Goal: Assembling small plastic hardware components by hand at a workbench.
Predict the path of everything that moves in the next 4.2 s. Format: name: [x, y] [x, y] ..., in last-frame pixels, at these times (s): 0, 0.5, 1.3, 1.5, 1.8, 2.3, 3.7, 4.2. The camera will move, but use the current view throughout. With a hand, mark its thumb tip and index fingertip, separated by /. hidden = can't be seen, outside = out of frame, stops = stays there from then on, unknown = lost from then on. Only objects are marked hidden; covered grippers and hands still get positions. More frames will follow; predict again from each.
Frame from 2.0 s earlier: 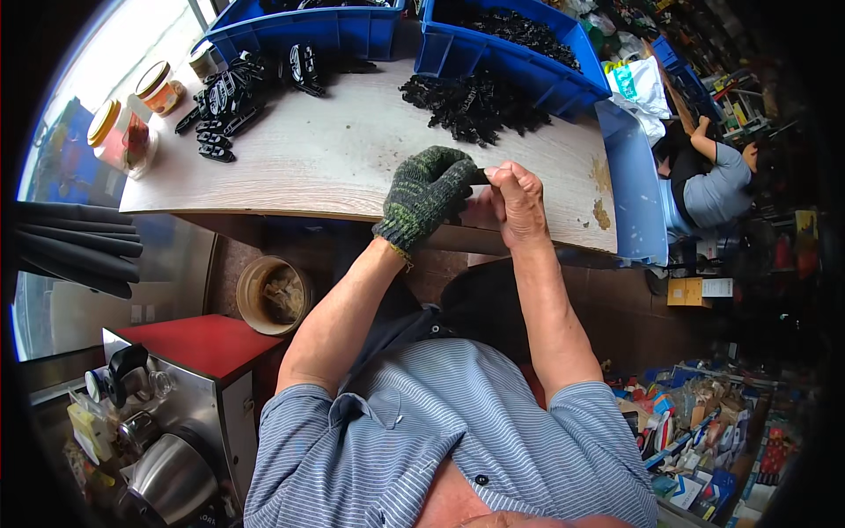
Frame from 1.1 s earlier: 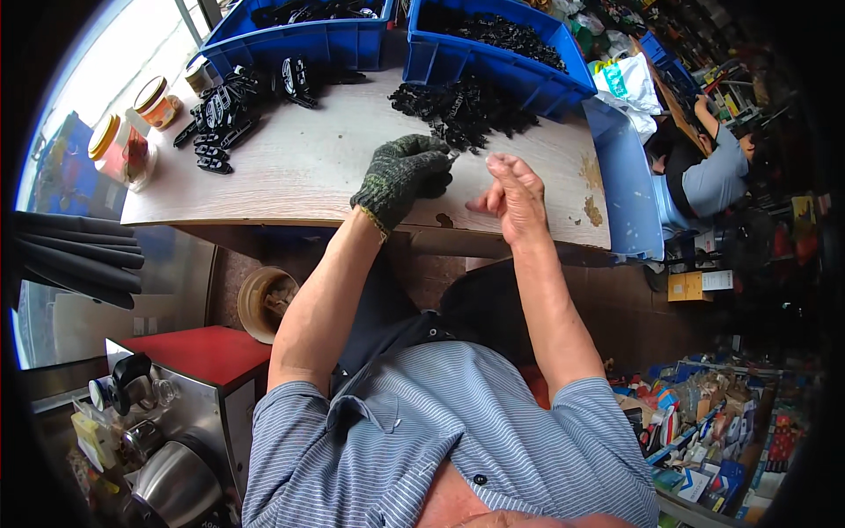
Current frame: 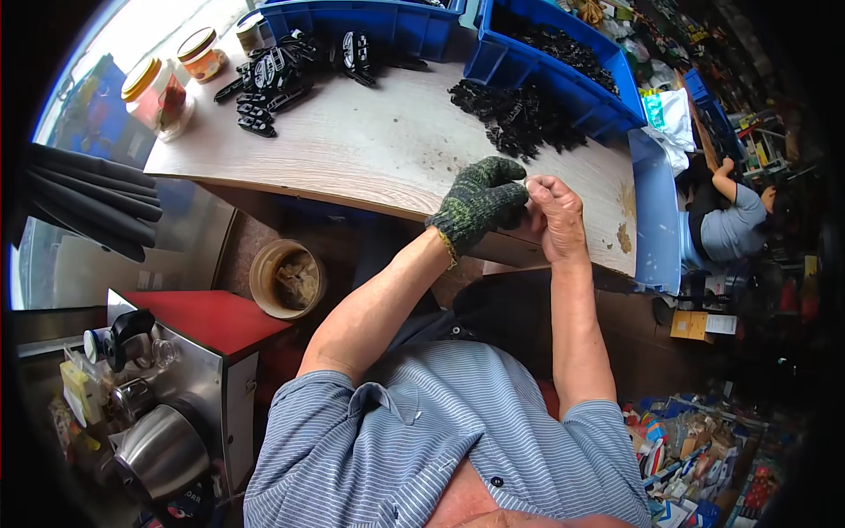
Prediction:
black oblong plastic shell: hidden hidden [419, 117] [426, 118] [452, 124] [437, 135] [524, 200] [518, 192]
left hand: [526, 183]/[523, 177] [366, 92]/[371, 77] [404, 121]/[416, 113] [413, 121]/[425, 112] [443, 128]/[452, 112] [435, 139]/[424, 128] [529, 195]/[523, 187] [518, 191]/[516, 183]

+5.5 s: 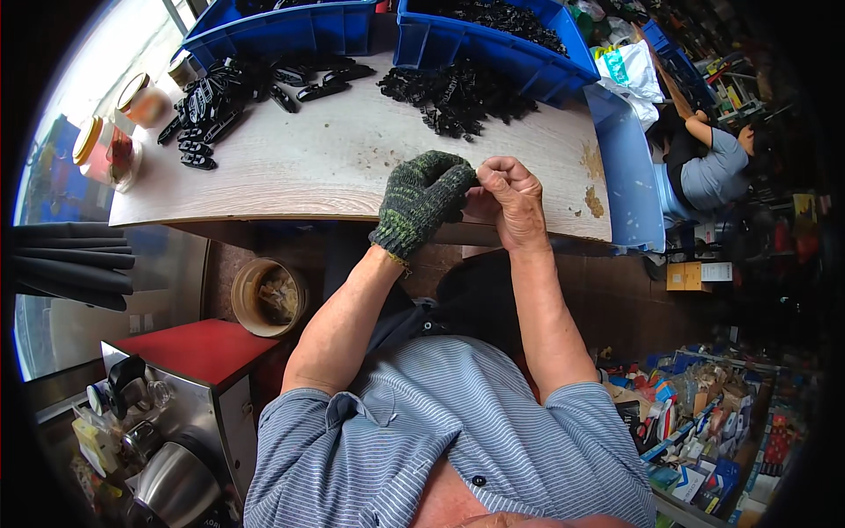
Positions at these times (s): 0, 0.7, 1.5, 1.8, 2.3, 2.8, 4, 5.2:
black oblong plastic shell: [473, 181] [477, 174] [611, 168] hidden hidden hidden hidden hidden
black oblong plastic shell: [322, 90] [322, 90] [322, 90] [322, 90] [322, 90] [322, 90] [362, 95] [451, 174]
small black toothed insert: hidden hidden hidden hidden [479, 134] [455, 163] [450, 165] [462, 170]
left hand: [468, 170]/[467, 170] [460, 173]/[458, 174] [454, 178]/[455, 165] [458, 182]/[460, 166] [455, 170]/[455, 156] [446, 152]/[454, 159] [352, 105]/[347, 100] [454, 181]/[456, 167]
right hand: [482, 168]/[484, 167] [472, 171]/[485, 190] [514, 141]/[517, 147] [474, 137]/[481, 141] [477, 143]/[485, 148] [457, 173]/[461, 167] [463, 166]/[465, 164] [470, 172]/[472, 167]

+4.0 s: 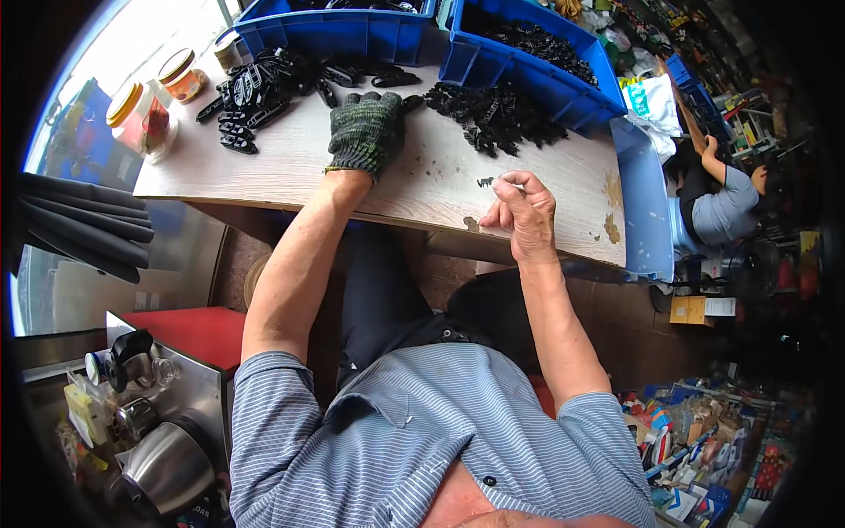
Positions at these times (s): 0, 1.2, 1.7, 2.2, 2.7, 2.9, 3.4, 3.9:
black oblong plastic shell: [407, 104] [488, 189] [489, 188] [494, 195] [599, 169] [624, 174] hidden hidden
small black toothed insert: hidden hidden hidden hidden hidden hidden [508, 151] [501, 178]
left hand: [396, 113]/[391, 107] [491, 196]/[492, 183] [483, 181]/[479, 185] [484, 188]/[482, 191] [483, 196]/[482, 180] [484, 199]/[485, 182] [484, 204]/[485, 185] [491, 179]/[494, 163]
right hand: [498, 183]/[500, 182] [505, 189]/[506, 184] [501, 182]/[500, 187] [503, 187]/[507, 212] [609, 173]/[591, 182] [562, 161]/[561, 170] [509, 154]/[517, 158] [509, 173]/[508, 180]

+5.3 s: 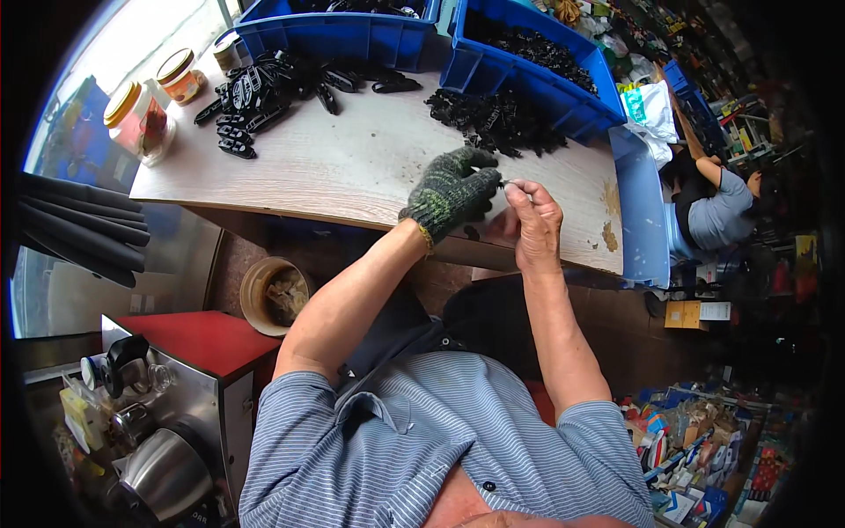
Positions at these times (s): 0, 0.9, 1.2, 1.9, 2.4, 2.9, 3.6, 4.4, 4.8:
black oblong plastic shell: [397, 86] [399, 125] [441, 156] [499, 197] [501, 197] [511, 204] hidden hidden hidden
left hand: [495, 168]/[492, 165] [392, 133]/[390, 121] [430, 167]/[427, 152] [502, 207]/[500, 193] [492, 192]/[488, 197] [493, 197]/[489, 188] [472, 199]/[473, 182] [450, 174]/[449, 155] [446, 173]/[444, 154]
right hand: [512, 189]/[509, 187] [521, 189]/[517, 187] [524, 189]/[518, 186] [513, 199]/[514, 194] [507, 192]/[504, 200] [515, 196]/[518, 218] [506, 161]/[509, 166] [475, 159]/[483, 160] [468, 161]/[475, 160]

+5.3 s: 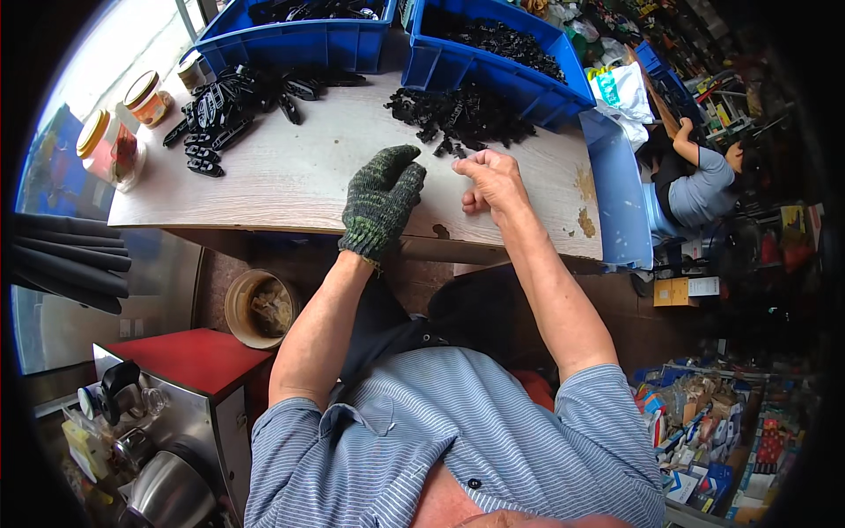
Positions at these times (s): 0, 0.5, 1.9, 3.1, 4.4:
black oblong plastic shell: [291, 108] [291, 108] [296, 119] [416, 177] [447, 187]
small black toothed insert: [458, 154] [455, 181] [446, 181] [455, 175] [456, 182]
left hand: [419, 169]/[415, 152] [445, 169]/[445, 171] [314, 144]/[307, 132] [406, 190]/[403, 170] [443, 182]/[439, 180]
right hand: [454, 162]/[464, 168] [443, 184]/[450, 180] [457, 180]/[458, 179] [470, 178]/[467, 175] [458, 181]/[457, 179]

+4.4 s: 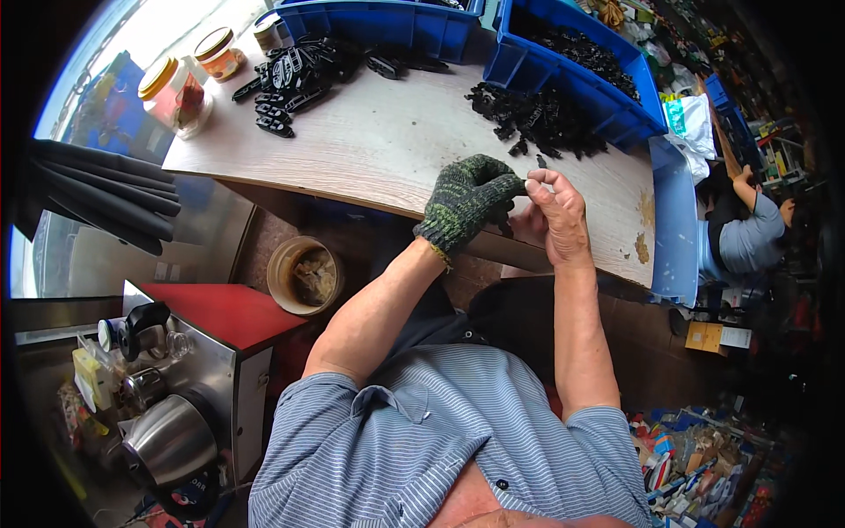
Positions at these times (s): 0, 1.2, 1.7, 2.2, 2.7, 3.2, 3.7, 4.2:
black oblong plastic shell: [519, 187] [550, 184] hidden hidden hidden hidden hidden hidden
black oblong plastic shell: hidden hidden hidden hidden hidden hidden [388, 145] [436, 155]
black oblong plastic shell: hidden hidden hidden hidden hidden hidden [394, 128] [490, 150]
small black toothed insert: [541, 161] [541, 161] [541, 161] [540, 169] [516, 180] [506, 185] [513, 182] [521, 178]
left hand: [515, 181]/[510, 179] [507, 192]/[505, 176] [507, 197]/[509, 182] [514, 197]/[515, 180] [518, 170]/[520, 179] [330, 131]/[325, 108] [375, 154]/[389, 141] [423, 168]/[423, 148]
right hand: [529, 183]/[528, 182] [577, 182]/[572, 208] [573, 167]/[575, 176] [546, 162]/[549, 167] [526, 178]/[523, 179] [521, 184]/[521, 185] [527, 183]/[526, 184] [533, 183]/[529, 182]

